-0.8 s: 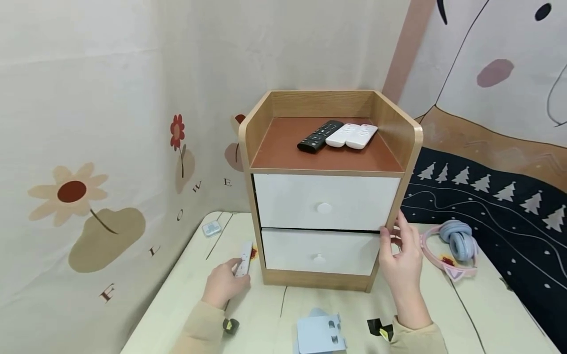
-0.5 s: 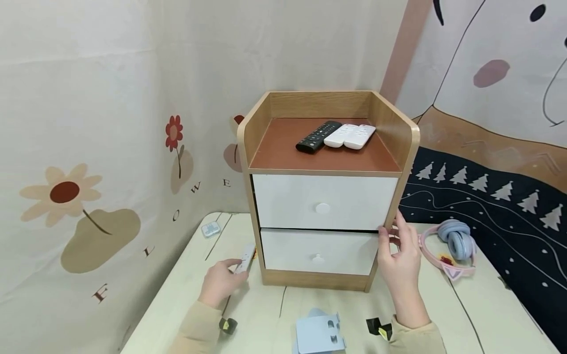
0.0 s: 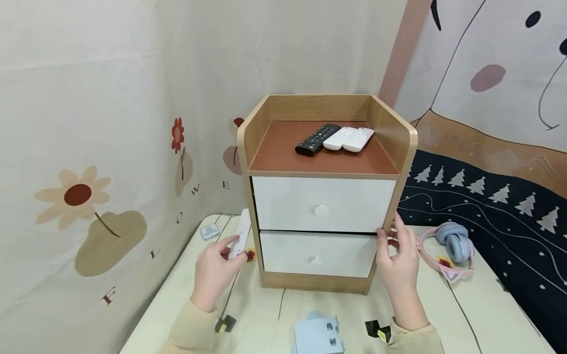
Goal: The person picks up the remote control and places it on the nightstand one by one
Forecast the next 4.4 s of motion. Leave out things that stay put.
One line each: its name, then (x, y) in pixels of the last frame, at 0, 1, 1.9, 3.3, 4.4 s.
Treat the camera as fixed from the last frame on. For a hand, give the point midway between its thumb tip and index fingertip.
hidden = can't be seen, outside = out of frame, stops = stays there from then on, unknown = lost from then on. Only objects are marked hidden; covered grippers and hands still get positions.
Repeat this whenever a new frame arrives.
slim white remote control: (240, 234) (245, 170) (278, 152) (302, 137) (307, 130)
left hand: (233, 245) (230, 197) (267, 174) (292, 149) (294, 140)

